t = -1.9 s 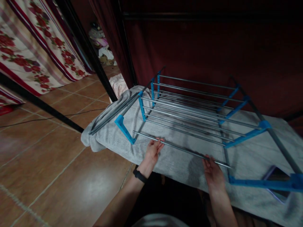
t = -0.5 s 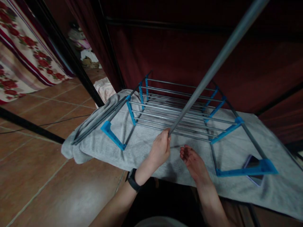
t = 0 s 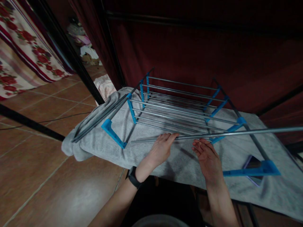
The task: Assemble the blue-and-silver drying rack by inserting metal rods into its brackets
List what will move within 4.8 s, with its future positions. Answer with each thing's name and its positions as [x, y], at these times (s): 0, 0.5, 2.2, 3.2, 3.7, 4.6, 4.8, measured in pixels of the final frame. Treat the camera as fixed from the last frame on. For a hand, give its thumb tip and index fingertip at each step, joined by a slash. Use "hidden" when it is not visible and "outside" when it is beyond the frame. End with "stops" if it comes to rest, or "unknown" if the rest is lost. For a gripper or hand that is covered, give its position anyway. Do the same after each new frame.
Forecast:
silver metal rod: [201, 136] [186, 143] [170, 153] [174, 154] [170, 152] [170, 148] [170, 148]
left hand: [168, 144]/[179, 136] [162, 146]/[171, 142] [155, 152]/[158, 151] [153, 152]/[157, 151] [152, 150]/[156, 149] [149, 146]/[150, 147] [146, 143]/[146, 142]
right hand: [201, 145]/[202, 142] [206, 148]/[207, 143] [208, 160]/[209, 160] unknown

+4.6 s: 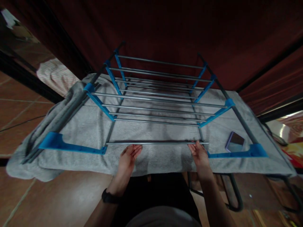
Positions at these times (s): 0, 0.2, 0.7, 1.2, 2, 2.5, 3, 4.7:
left hand: [134, 145]/[135, 146] [130, 143]/[130, 142] [127, 141]/[126, 140] [129, 139]/[126, 143] [127, 141]/[127, 140] [127, 140]/[126, 142] [124, 140]/[125, 141] [117, 146]/[111, 139]

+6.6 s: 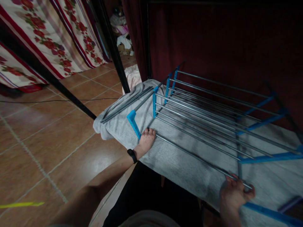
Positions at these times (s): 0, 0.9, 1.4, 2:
silver metal rod: [189, 153] [190, 150] [185, 148] [182, 148]
left hand: [152, 135]/[153, 134] [152, 134]/[155, 133] [154, 133]/[155, 131] [160, 140]/[163, 138]
right hand: [237, 178]/[250, 185] [237, 176]/[239, 180] [235, 174]/[236, 180] [229, 173]/[231, 174]

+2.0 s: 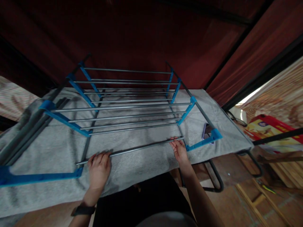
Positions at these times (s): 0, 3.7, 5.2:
silver metal rod: [135, 149] [140, 158] [130, 167]
left hand: [109, 159]/[112, 153] [112, 170]/[120, 162] [107, 182]/[112, 172]
right hand: [175, 140]/[176, 140] [178, 151]/[179, 150] [174, 152]/[176, 151]

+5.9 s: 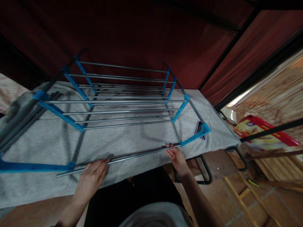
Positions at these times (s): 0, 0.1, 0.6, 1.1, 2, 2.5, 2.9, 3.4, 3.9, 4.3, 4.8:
silver metal rod: [127, 157] [127, 157] [128, 157] [128, 156] [134, 157] [135, 157] [137, 155] [137, 154] [139, 154] stops
left hand: [106, 168]/[110, 161] [107, 168]/[111, 161] [108, 167]/[112, 160] [107, 167]/[112, 160] [109, 169]/[117, 159] [110, 168]/[118, 158] [65, 180]/[48, 179] [68, 170]/[67, 168] [71, 174]/[70, 166] [71, 175]/[73, 167] [70, 173]/[72, 170]
right hand: [171, 148]/[172, 147] [171, 148]/[172, 147] [174, 149]/[173, 151] [182, 149]/[182, 146] [180, 155]/[183, 154] [144, 161]/[136, 155] [145, 159]/[138, 156] [147, 158]/[139, 154] stops

